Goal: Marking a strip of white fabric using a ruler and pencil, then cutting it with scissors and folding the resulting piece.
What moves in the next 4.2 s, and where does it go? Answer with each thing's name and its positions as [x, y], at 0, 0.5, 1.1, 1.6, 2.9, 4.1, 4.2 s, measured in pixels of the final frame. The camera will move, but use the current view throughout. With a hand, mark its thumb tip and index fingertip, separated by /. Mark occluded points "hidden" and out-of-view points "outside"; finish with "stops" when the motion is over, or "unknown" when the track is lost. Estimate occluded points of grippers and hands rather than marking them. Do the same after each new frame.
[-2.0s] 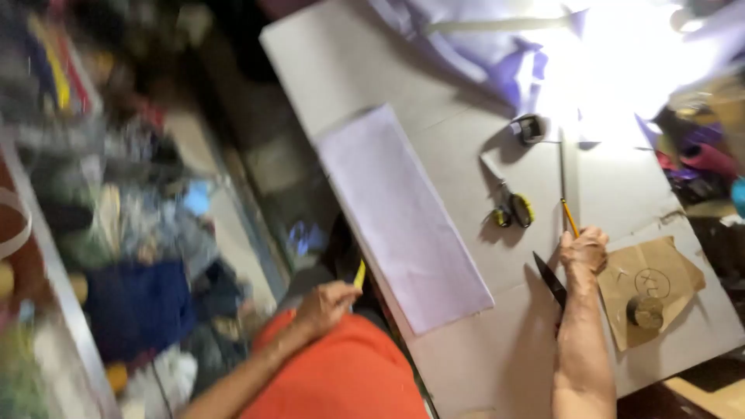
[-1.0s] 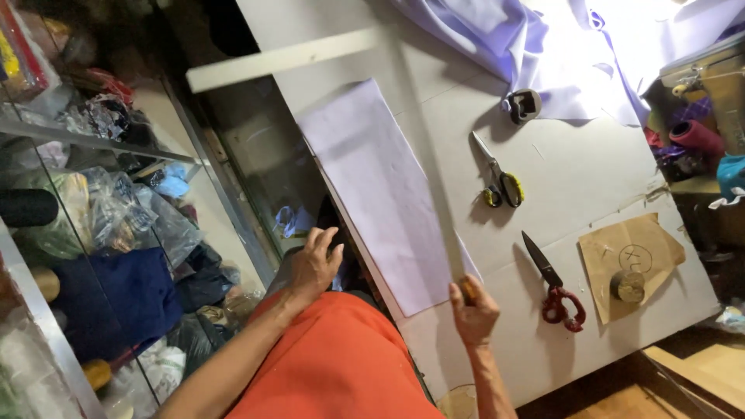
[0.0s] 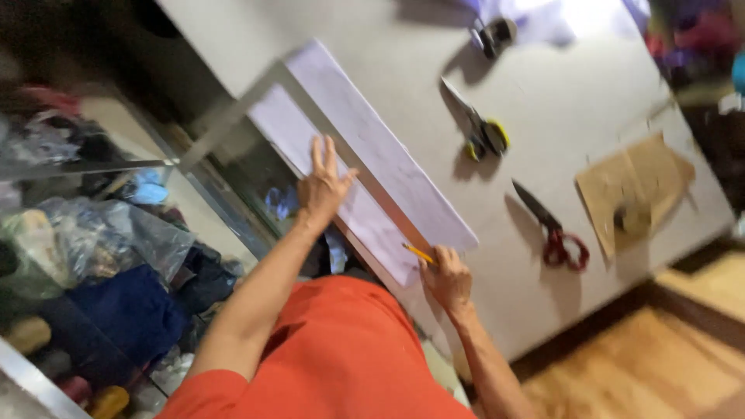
yellow pencil: [420, 254] [439, 268] stops
left hand: [354, 175]/[332, 141] [356, 167]/[330, 132] [363, 164]/[332, 129] [361, 165]/[327, 127] [360, 163]/[321, 130] [352, 153]/[315, 117] [352, 152]/[315, 117]
right hand: [421, 262]/[433, 250] [443, 277]/[453, 268] [445, 272]/[453, 262] stops

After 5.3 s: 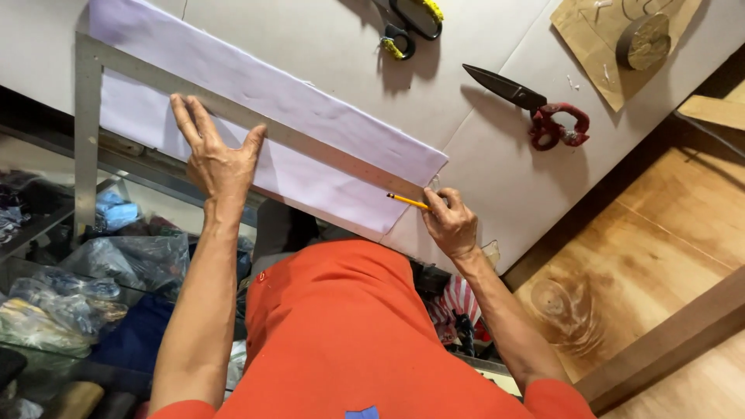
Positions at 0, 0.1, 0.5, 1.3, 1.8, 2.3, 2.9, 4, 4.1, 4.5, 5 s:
metal L-square ruler: [244, 118] [244, 116] [250, 124] [217, 110] [132, 73] [146, 77] [242, 123] [247, 123] [248, 126] [240, 167] [224, 159]
yellow pencil: [409, 201] [410, 202] [410, 203] [223, 108] [137, 60] [189, 82] [443, 210] [418, 208] [418, 210] [406, 237] [406, 242]
left hand: [266, 127]/[194, 97] [269, 127]/[193, 98] [267, 133]/[190, 93] [260, 136]/[188, 95] [244, 127]/[177, 90] [252, 130]/[181, 91] [262, 134]/[190, 98] [110, 159]/[94, 157] [104, 161]/[91, 160] [102, 199]/[94, 202] [100, 191]/[87, 190]
right hand: [425, 206]/[426, 191] [425, 206]/[426, 193] [424, 208]/[426, 191] [210, 103]/[186, 94] [129, 67]/[115, 59] [181, 87]/[170, 83] [436, 209]/[431, 206] [409, 209]/[421, 198] [409, 214]/[419, 203] [400, 239]/[404, 227] [406, 243]/[405, 233]

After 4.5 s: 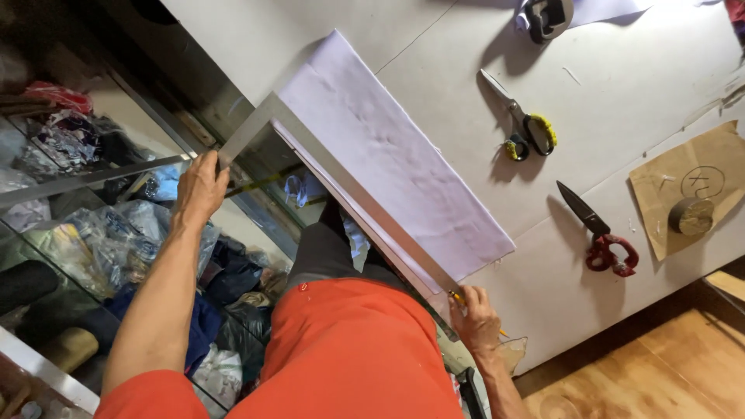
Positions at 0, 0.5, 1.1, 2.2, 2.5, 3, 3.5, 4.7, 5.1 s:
metal L-square ruler: [349, 186] [334, 175] [333, 167] [347, 179] [345, 176] [345, 176] [344, 175] [346, 165] [344, 166]
yellow pencil: [460, 299] [457, 304] [459, 303] [458, 299] [457, 299] [458, 299] [457, 296] [474, 310] [473, 307]
left hand: [226, 168]/[217, 167] [216, 161]/[208, 156] [214, 153]/[206, 149] [221, 154]/[211, 143] [218, 157]/[208, 148] [221, 154]/[210, 146] [224, 151]/[205, 118] [338, 155]/[297, 116] [335, 152]/[291, 112]

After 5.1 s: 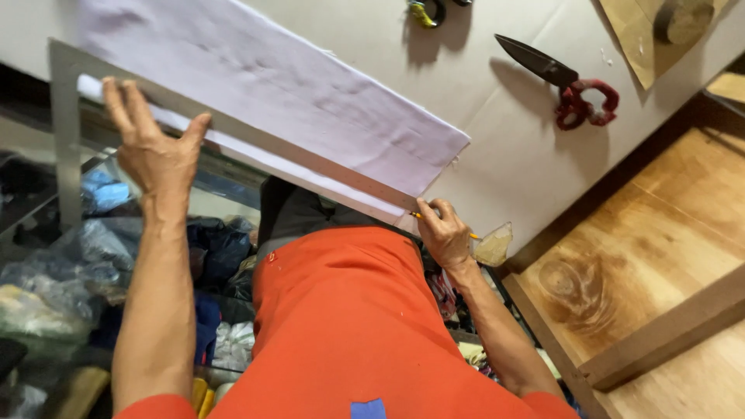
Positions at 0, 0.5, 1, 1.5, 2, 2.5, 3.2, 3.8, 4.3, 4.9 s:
metal L-square ruler: [227, 126] [266, 125] [258, 123] [263, 122] [208, 82] [271, 118] [279, 108] [286, 100] [285, 105] [270, 98]
yellow pencil: [440, 225] [409, 231] [406, 236] outside outside outside [351, 257] [332, 246] [317, 251] [311, 238]
left hand: [211, 109]/[123, 81] [211, 119]/[121, 81] [232, 123]/[122, 80] [229, 139]/[117, 91] [212, 144]/[118, 90] [221, 136]/[114, 87] [235, 132]/[121, 86] [229, 131]/[115, 87] [213, 125]/[107, 84] [75, 131]/[62, 132]
right hand: [427, 208]/[420, 200] [418, 216]/[418, 204] [414, 215]/[420, 211] [208, 127]/[188, 113] [158, 100]/[136, 86] [232, 131]/[208, 118] [381, 183]/[390, 183] [340, 172]/[349, 162] [328, 177]/[342, 163] [322, 179]/[339, 164]

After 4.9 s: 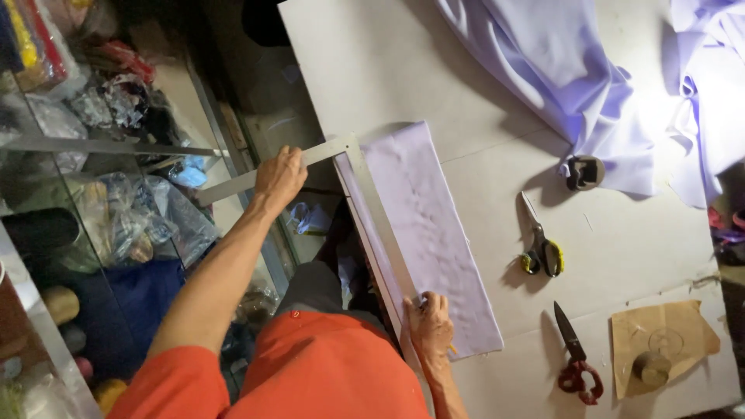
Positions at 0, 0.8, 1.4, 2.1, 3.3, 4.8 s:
metal L-square ruler: [381, 221] [592, 169] [585, 314] stops
yellow pencil: [447, 342] [592, 313] [549, 292] stops
yellow-and-black scissors: [540, 242] [540, 242] [536, 241] [529, 249] [467, 410] [451, 399]
left hand: [304, 167]/[296, 162] [309, 234]/[305, 216] [338, 318]/[338, 307] [364, 339]/[366, 334] [421, 367]/[417, 364] [420, 365]/[403, 357]
right hand: [406, 301]/[423, 300] [565, 272]/[573, 282] [541, 259]/[546, 264] [527, 275]/[547, 254] outside/[466, 410] outside/[452, 396]

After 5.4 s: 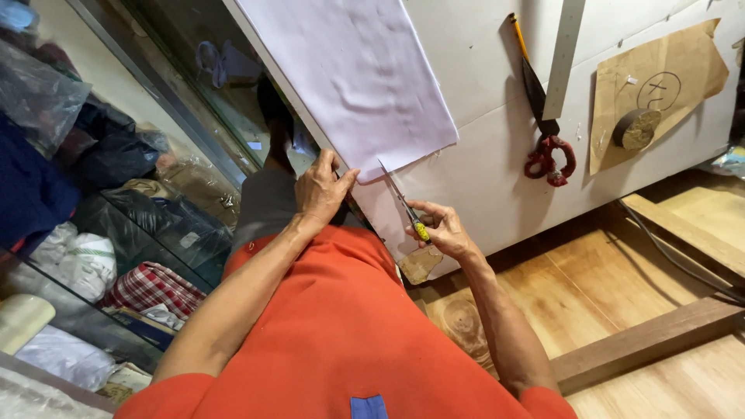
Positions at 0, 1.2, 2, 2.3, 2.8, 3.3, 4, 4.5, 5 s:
yellow-and-black scissors: [407, 209] [398, 201] [390, 187] [388, 181] [380, 172] [372, 159] [364, 149] [355, 135] [348, 124]
right hand: [408, 233]/[406, 205] [394, 223]/[395, 195] [387, 207]/[388, 180] [386, 203]/[387, 176] [377, 195]/[378, 168] [369, 183]/[373, 157] [358, 170]/[362, 144] [352, 156]/[355, 133] [343, 146]/[347, 122]

